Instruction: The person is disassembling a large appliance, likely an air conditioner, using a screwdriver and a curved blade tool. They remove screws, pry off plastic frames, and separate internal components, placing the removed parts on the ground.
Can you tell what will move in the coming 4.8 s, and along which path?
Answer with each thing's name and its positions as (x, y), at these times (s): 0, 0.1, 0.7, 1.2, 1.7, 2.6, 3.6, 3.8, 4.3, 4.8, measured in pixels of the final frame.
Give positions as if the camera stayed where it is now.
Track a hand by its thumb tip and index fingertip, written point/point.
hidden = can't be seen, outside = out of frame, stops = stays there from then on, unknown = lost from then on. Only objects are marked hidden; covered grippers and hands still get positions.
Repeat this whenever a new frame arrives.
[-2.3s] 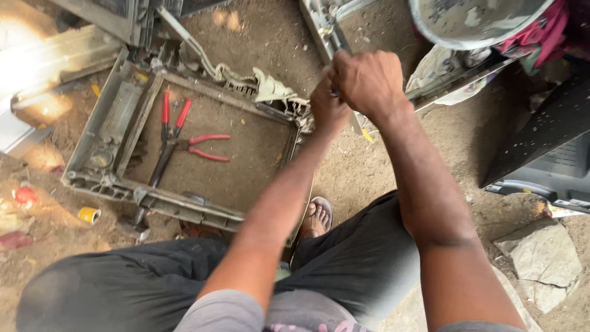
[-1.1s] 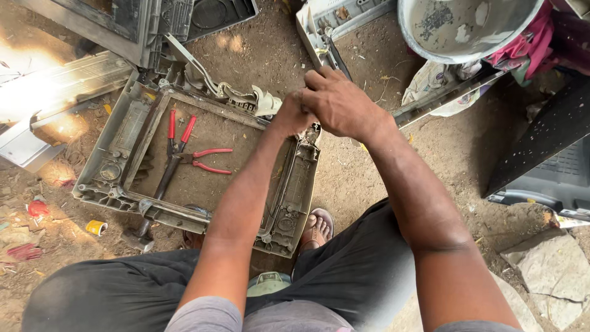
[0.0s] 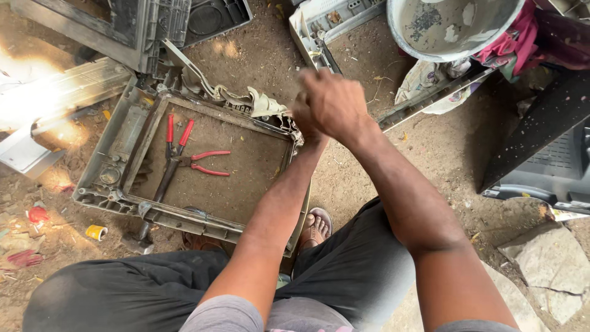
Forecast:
screwdriver with red and blue handle: hidden hidden (314, 91) (312, 80) (320, 91) (319, 97) (325, 92) (325, 100) (352, 105) (320, 112)
left hand: (329, 91)/(317, 94) (330, 90)/(316, 96) (329, 92)/(317, 97) (327, 87)/(316, 89) (333, 94)/(322, 90) (336, 94)/(323, 90) (333, 102)/(324, 94) (334, 109)/(326, 92) (306, 129)/(309, 122) (289, 182)/(278, 181)
right hand: (299, 97)/(309, 83) (302, 89)/(328, 94) (307, 93)/(332, 94) (309, 85)/(324, 69) (318, 89)/(337, 83) (327, 87)/(339, 90) (314, 92)/(333, 61) (324, 92)/(333, 88) (353, 93)/(361, 92) (319, 102)/(328, 91)

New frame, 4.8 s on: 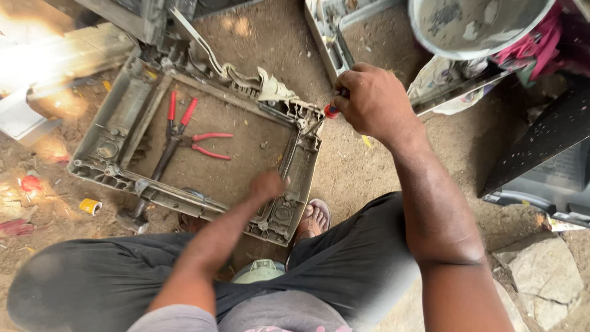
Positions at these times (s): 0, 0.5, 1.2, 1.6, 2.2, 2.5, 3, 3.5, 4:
screwdriver with red and blue handle: (331, 111) (354, 105) (355, 142) (347, 132) (343, 140) (342, 139) (335, 157) (361, 148) hidden
beige plastic casing frame: (201, 145) (217, 130) (221, 116) (230, 111) stops
thin rectangular metal band: (209, 146) (224, 131) (225, 118) (234, 113) stops
left hand: (289, 179)/(278, 177) (299, 148)/(295, 152) (304, 106)/(299, 112) (329, 150)/(342, 137) (327, 151)/(329, 147) (323, 154)/(325, 153) (335, 171)/(340, 148) (370, 151)/(367, 144) (366, 161)/(362, 154)
right hand: (331, 100)/(340, 90) (362, 100)/(372, 91) (359, 150)/(366, 141) (350, 136)/(361, 132) (341, 138)/(354, 126) (336, 143)/(352, 139) (333, 160)/(339, 155) (376, 124)/(365, 121) (351, 136)/(343, 135)

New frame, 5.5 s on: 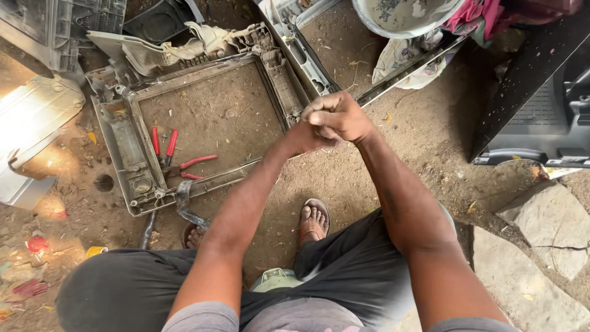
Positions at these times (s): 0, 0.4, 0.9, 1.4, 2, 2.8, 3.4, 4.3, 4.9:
screwdriver with red and blue handle: hidden (316, 112) (311, 115) (312, 120) (309, 118) (304, 118) (300, 103) (305, 117) (303, 117)
left hand: (336, 139)/(330, 125) (329, 119)/(321, 118) (325, 112)/(318, 117) (325, 114)/(318, 111) (323, 109)/(315, 113) (319, 121)/(314, 114) (308, 108)/(297, 105) (313, 119)/(305, 117) (310, 124)/(301, 117)
right hand: (310, 109)/(308, 117) (303, 121)/(321, 115) (307, 118)/(321, 106) (308, 123)/(310, 105) (302, 115)/(309, 105) (304, 119)/(296, 111) (298, 113)/(313, 84) (302, 115)/(299, 111) (291, 115)/(297, 93)

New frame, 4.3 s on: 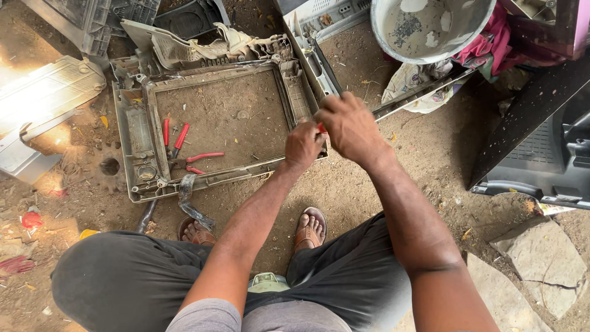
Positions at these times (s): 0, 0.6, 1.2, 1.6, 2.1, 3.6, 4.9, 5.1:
screwdriver with red and blue handle: (321, 128) (319, 127) (321, 119) (327, 113) (330, 107) (315, 99) (300, 77) (315, 78)
thin rectangular metal band: (220, 120) (220, 120) (220, 120) (220, 120) (223, 116) (207, 124) outside outside
left hand: (327, 131)/(319, 128) (322, 136)/(314, 128) (324, 127)/(315, 124) (307, 156)/(306, 146) (306, 148)/(297, 149) (267, 149)/(253, 154) outside outside
right hand: (320, 125)/(317, 121) (310, 124)/(317, 104) (312, 123)/(316, 92) (324, 115)/(328, 84) (329, 106)/(336, 74) (324, 90)/(324, 67) (319, 59)/(325, 36) (329, 67)/(337, 58)

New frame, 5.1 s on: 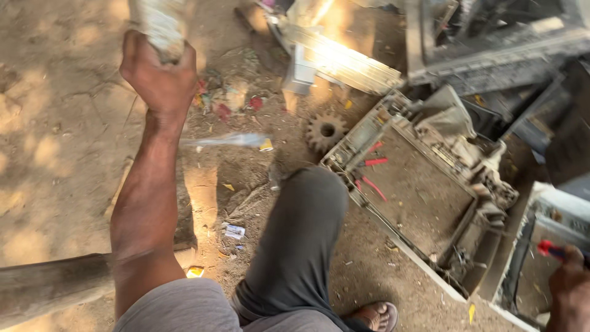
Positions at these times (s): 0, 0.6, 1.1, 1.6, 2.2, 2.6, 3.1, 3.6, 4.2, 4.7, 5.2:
screwdriver with red and blue handle: (546, 248) (498, 244) (490, 264) (450, 297) outside outside outside stops
beige plastic casing frame: (419, 189) (419, 189) (419, 189) (422, 187) (425, 188) (474, 167) (426, 156) (414, 134) (422, 144) (481, 166) (474, 166)
thin rectangular metal band: (168, 37) (71, 111) (217, 105) stops
left hand: (176, 43)/(163, 43) (164, 163)/(143, 160) (230, 132)/(213, 113) (342, 163)/(330, 163) (313, 154)/(313, 145) (390, 83)/(391, 70) (359, 84)/(354, 77) (327, 62)/(325, 58) (341, 65)/(328, 62) (469, 84)/(454, 46) (446, 164)/(437, 127)
right hand: (562, 255)/(573, 258) (502, 234)/(524, 232) (505, 261)/(528, 255) (480, 306)/(493, 305) outside outside (408, 247)/(403, 256) (456, 280)/(464, 286) (373, 246)/(384, 232) (504, 282)/(535, 282) (517, 264)/(553, 273)

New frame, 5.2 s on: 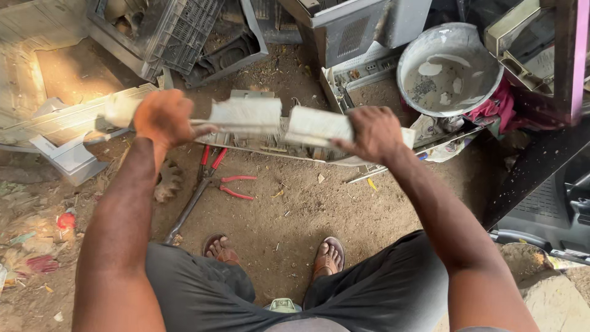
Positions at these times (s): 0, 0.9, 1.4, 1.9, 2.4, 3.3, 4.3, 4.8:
beige plastic casing frame: (235, 120) (183, 92) (262, 108) (270, 101) (277, 122) (278, 146) (169, 112) (207, 112)
broken beige plastic frame section: (346, 134) (361, 160) (478, 206) outside outside hidden hidden (573, 318)
left hand: (222, 135)/(187, 113) (160, 85)/(133, 92) (270, 124)/(237, 120) (244, 130)/(232, 118) (271, 161)/(271, 143) (222, 120)/(173, 104) (111, 166)/(86, 161) (175, 153)/(158, 143)
right hand: (330, 149)/(355, 127) (392, 148)/(403, 126) (453, 253)/(493, 221) outside (508, 317)/(537, 318) (349, 149)/(350, 120) (240, 170)/(235, 169) (304, 200)/(310, 188)

